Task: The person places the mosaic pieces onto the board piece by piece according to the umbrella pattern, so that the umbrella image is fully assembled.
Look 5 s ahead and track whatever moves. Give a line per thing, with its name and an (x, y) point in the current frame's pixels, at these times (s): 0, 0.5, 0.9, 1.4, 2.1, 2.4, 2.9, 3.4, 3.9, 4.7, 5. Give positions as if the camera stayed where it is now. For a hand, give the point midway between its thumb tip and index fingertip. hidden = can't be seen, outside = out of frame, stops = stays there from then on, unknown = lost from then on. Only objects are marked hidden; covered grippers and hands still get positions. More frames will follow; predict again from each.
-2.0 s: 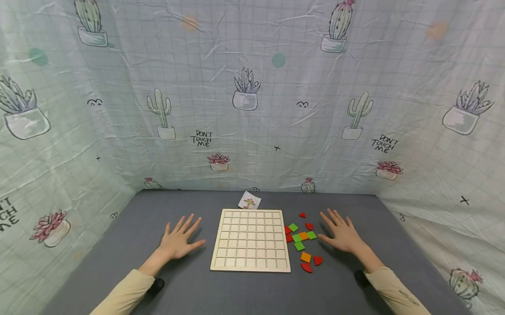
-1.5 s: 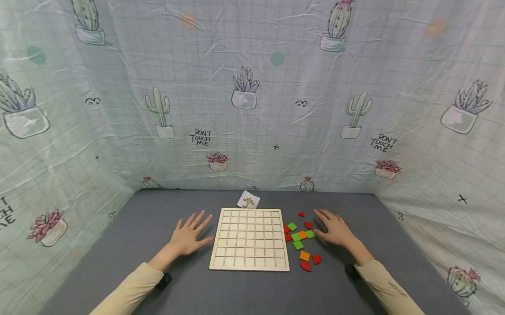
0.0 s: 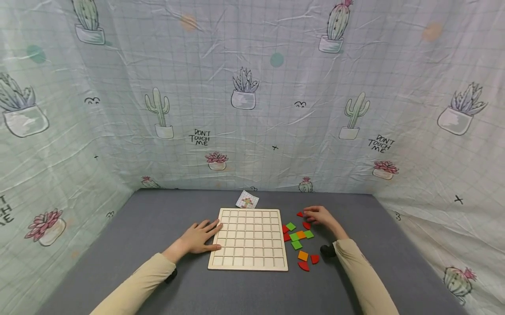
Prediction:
small red triangle tile: (301, 214) (299, 215) (300, 215) (300, 214) (292, 213) (286, 214) (276, 217) (264, 221) (254, 222) (250, 220) (249, 221)
right hand: (303, 213) (300, 215) (300, 216) (300, 216) (292, 215) (286, 216) (275, 218) (263, 222) (253, 223) (248, 221) (248, 222)

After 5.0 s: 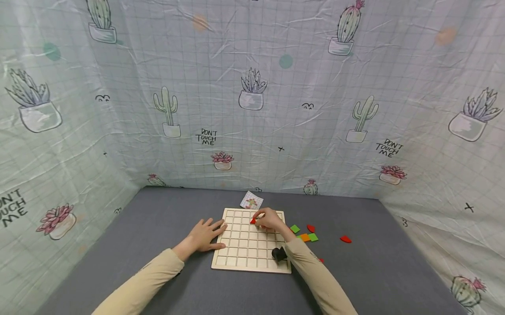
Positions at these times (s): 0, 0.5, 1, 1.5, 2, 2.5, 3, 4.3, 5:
right hand: (252, 223) (253, 223) (253, 222) (254, 221) (258, 220) (264, 225) (274, 238) (304, 264) (304, 268)

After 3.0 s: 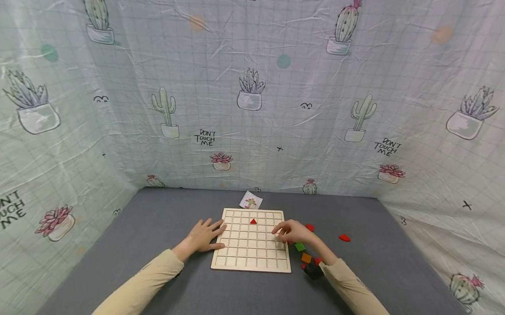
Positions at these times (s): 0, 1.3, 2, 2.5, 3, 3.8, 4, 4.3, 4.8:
red quarter-circle tile: (304, 266) (304, 266) (304, 266) (304, 270) (302, 273) (303, 273) (302, 272) (299, 266) (291, 253)
right hand: (273, 237) (303, 263) (304, 267) (305, 271) (302, 271) (303, 275) (304, 273) (302, 268) (292, 256)

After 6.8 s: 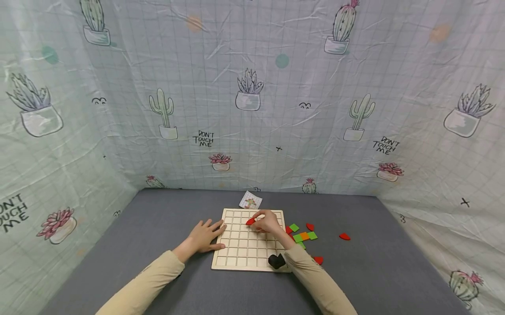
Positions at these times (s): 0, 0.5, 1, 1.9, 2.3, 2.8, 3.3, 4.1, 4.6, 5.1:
right hand: (250, 223) (248, 227) (246, 228) (245, 229) (245, 229) (245, 228) (250, 229) (279, 230) (295, 232) (306, 234)

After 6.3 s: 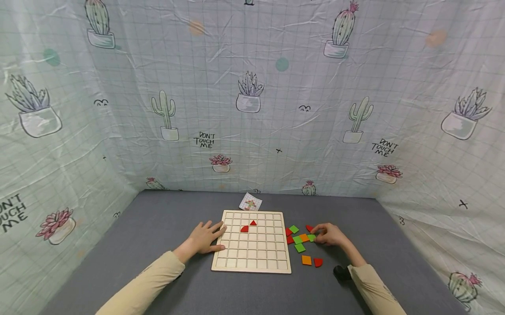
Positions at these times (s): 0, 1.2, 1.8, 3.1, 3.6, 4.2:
green square tile: (312, 237) (313, 239) (305, 233) (277, 232) (265, 231) (259, 230)
right hand: (312, 239) (315, 242) (306, 236) (277, 234) (265, 233) (259, 231)

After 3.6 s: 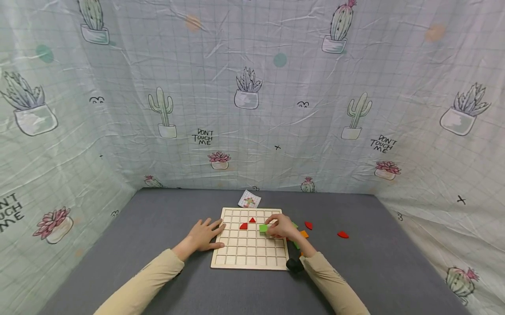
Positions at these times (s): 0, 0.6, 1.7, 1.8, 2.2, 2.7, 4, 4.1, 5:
green square tile: (264, 228) (258, 227) (252, 226) stops
right hand: (264, 230) (257, 228) (253, 226) (253, 226) (254, 226) (253, 226) (286, 227) (289, 227) (322, 231)

